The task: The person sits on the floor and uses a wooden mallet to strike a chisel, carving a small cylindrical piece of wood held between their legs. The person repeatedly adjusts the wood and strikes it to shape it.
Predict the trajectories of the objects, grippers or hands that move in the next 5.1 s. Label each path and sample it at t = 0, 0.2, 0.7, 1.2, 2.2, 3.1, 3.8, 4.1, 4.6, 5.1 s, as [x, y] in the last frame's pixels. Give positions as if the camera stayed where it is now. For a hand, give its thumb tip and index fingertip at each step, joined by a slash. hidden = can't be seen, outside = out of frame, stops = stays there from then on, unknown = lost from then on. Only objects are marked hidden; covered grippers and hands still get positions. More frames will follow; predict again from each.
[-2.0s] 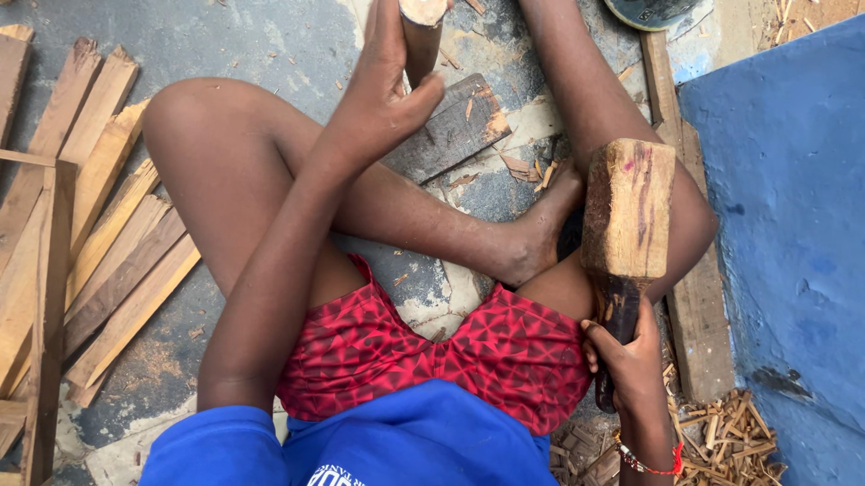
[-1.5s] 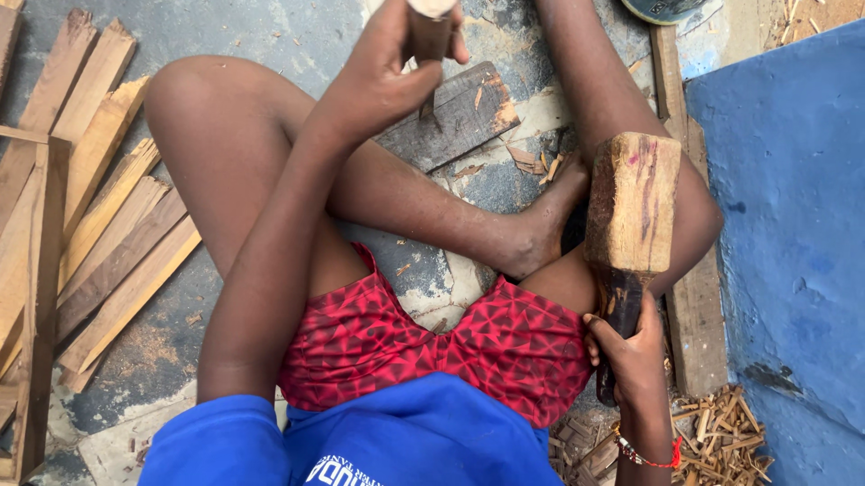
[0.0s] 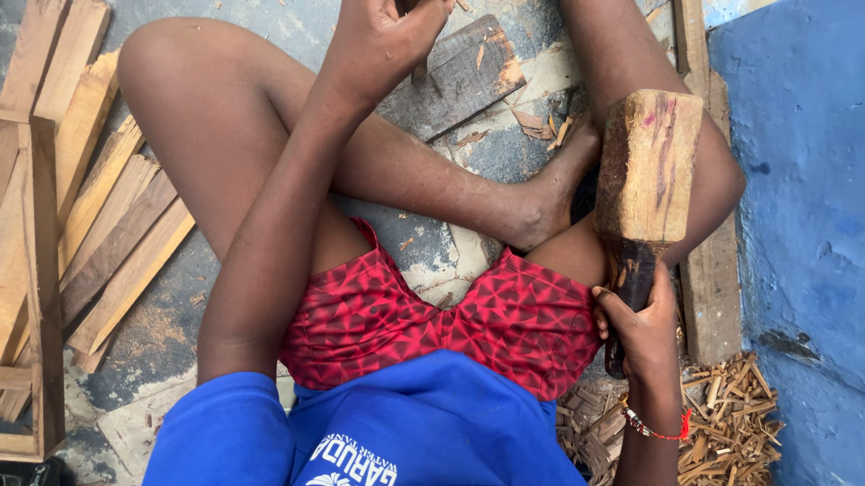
wooden mallet with dark handle: [645, 205] [646, 204] [646, 203] [644, 209] [643, 211] [543, 140] [652, 155] outside [692, 135] [691, 208]
chisel with round wooden handle: [414, 16] [414, 11] [438, 18] outside hidden hidden [485, 5] outside outside [360, 4]
left hand: outside/[424, 25] [450, 2]/[430, 27] [472, 12]/[441, 38] [481, 6]/outside outside [488, 5]/outside [512, 31]/outside [526, 21]/outside [511, 16]/outside outside/[379, 1]
right hand: [596, 289]/[622, 259] [597, 290]/[623, 258] [597, 286]/[624, 254] [595, 292]/[621, 268] [596, 294]/[620, 267] [527, 297]/[545, 241] [598, 307]/[627, 232] [671, 229]/[711, 214] [616, 291]/[624, 273] [616, 284]/[640, 274]

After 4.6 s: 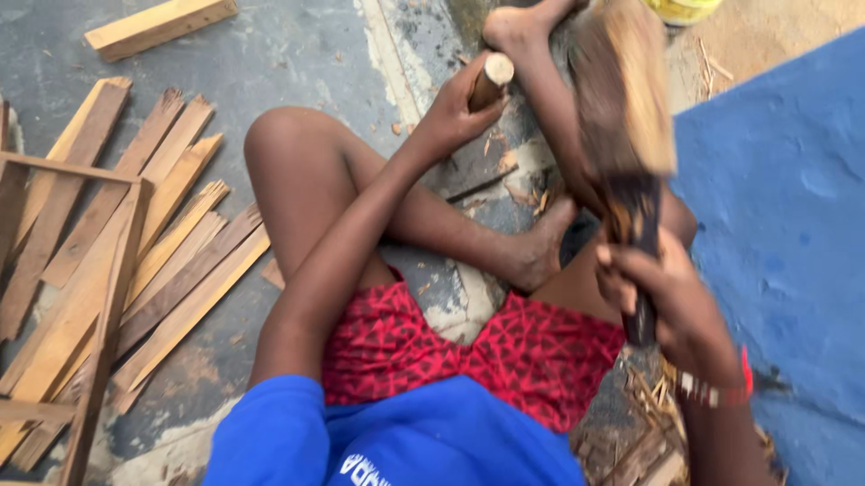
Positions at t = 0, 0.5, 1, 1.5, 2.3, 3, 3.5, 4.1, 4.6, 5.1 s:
wooden mallet with dark handle: [627, 146] [655, 235] [640, 232] [634, 227] [635, 220] [606, 216] [627, 197] [558, 74] [670, 61] [753, 110]
chisel with round wooden handle: [487, 89] [416, 98] [454, 80] [490, 62] [488, 57] [490, 53] [492, 62] [482, 64] [482, 75] [471, 77]
left hand: [505, 104]/[505, 66] [445, 85]/[426, 97] [489, 56]/[479, 67] [528, 51]/[510, 52] [525, 43]/[513, 47] [524, 39]/[506, 58] [524, 54]/[505, 67] [522, 67]/[507, 71] [508, 73]/[494, 80] [505, 63]/[496, 75]
right hand: [607, 258]/[610, 248] [613, 302]/[630, 292] [607, 301]/[620, 288] [608, 295]/[620, 275] [609, 290]/[620, 276] [586, 288]/[595, 274] [599, 275]/[609, 259] [556, 200]/[559, 173] [621, 138]/[669, 100] [677, 233]/[696, 221]

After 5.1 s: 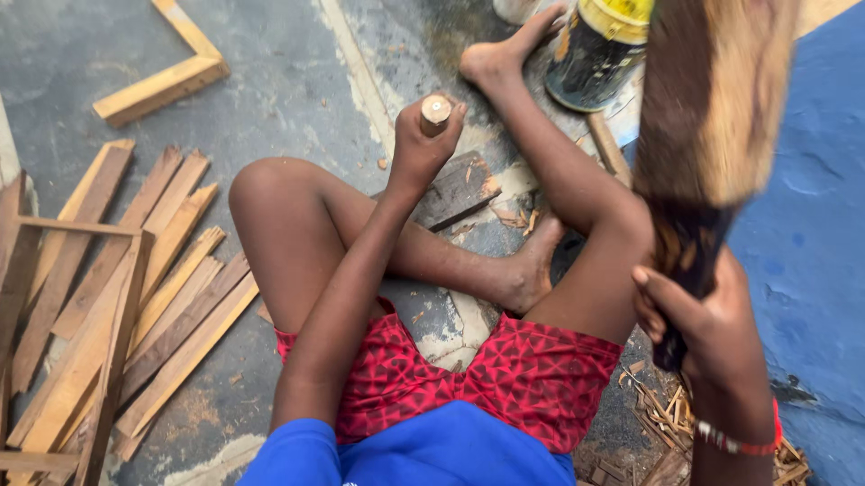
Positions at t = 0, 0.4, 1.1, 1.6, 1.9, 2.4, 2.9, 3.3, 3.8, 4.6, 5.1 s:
wooden mallet with dark handle: [703, 149] [604, 232] [607, 223] [606, 225] [611, 223] [611, 218] [603, 217] [601, 218] [597, 220] [712, 173] [663, 139]
chisel with round wooden handle: [432, 126] [489, 94] [426, 109] [387, 124] [385, 125] [424, 120] [478, 107] [502, 105] [442, 149] [461, 119] [475, 124]
left hand: [463, 110]/[457, 121] [508, 94]/[496, 89] [451, 102]/[438, 90] [400, 115]/[391, 115] [395, 116]/[387, 114] [451, 114]/[441, 107] [509, 108]/[502, 93] [528, 110]/[517, 88] [489, 89]/[482, 105] [489, 127]/[477, 127] [499, 133]/[491, 122]
right hand: [641, 275]/[661, 260] [586, 307]/[600, 293] [590, 295]/[601, 281] [590, 298]/[603, 287] [593, 295]/[607, 283] [596, 293]/[609, 280] [592, 290]/[607, 282] [592, 292]/[607, 283] [589, 295]/[602, 281] [633, 251]/[657, 209] [612, 249]/[634, 212]

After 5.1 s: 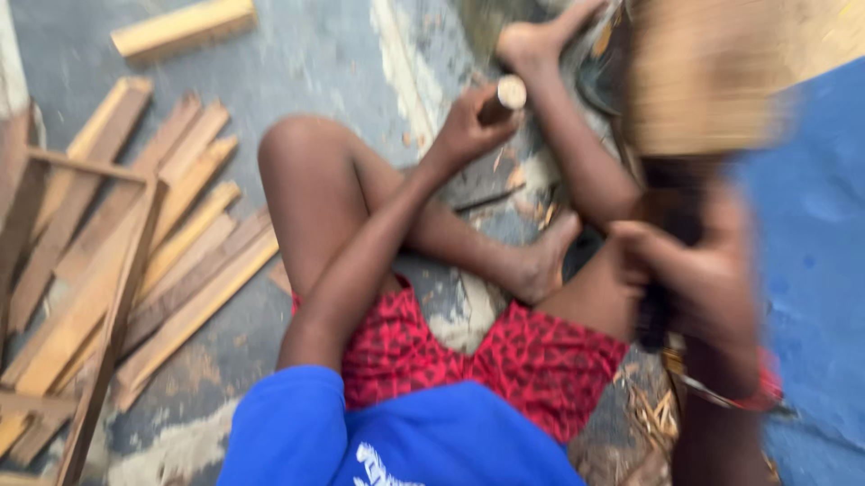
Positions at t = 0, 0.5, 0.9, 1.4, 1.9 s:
wooden mallet with dark handle: [692, 128] [574, 129] outside [838, 323] [592, 142]
right hand: [630, 233]/[654, 199] [571, 228]/[582, 231] [757, 152]/[775, 149] [758, 241]/[763, 236] [583, 268]/[596, 227]

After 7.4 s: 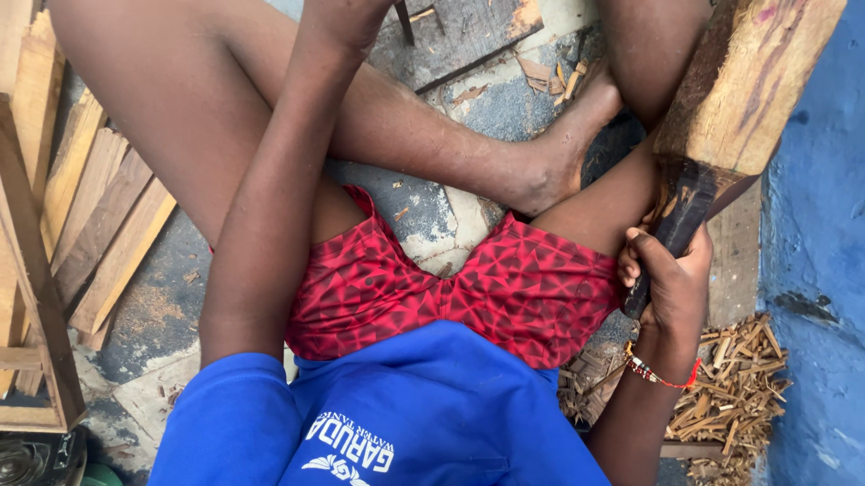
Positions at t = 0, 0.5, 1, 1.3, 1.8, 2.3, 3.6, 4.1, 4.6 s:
wooden mallet with dark handle: [723, 119] [720, 115] [796, 95] outside outside outside [688, 196] [704, 194] [708, 193]
right hand: [634, 233]/[656, 221] [630, 227]/[653, 214] [636, 232]/[666, 211] [674, 230]/[722, 187] unknown

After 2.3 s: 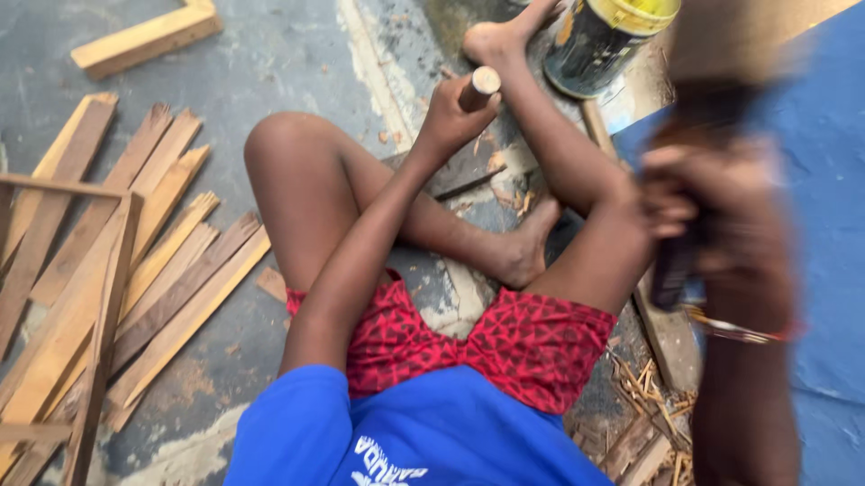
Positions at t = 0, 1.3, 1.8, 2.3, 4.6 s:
wooden mallet with dark handle: [716, 81] [630, 250] [638, 242] [639, 238] [630, 198]
chisel with round wooden handle: [473, 96] [403, 75] [432, 67] [444, 84] hidden
left hand: [499, 103]/[489, 103] [422, 42]/[406, 57] [443, 50]/[434, 39] [473, 64]/[460, 67] unknown
right hand: [658, 158]/[668, 166] [590, 307]/[594, 304] [599, 293]/[602, 290] [600, 289]/[602, 286] [598, 270]/[607, 258]

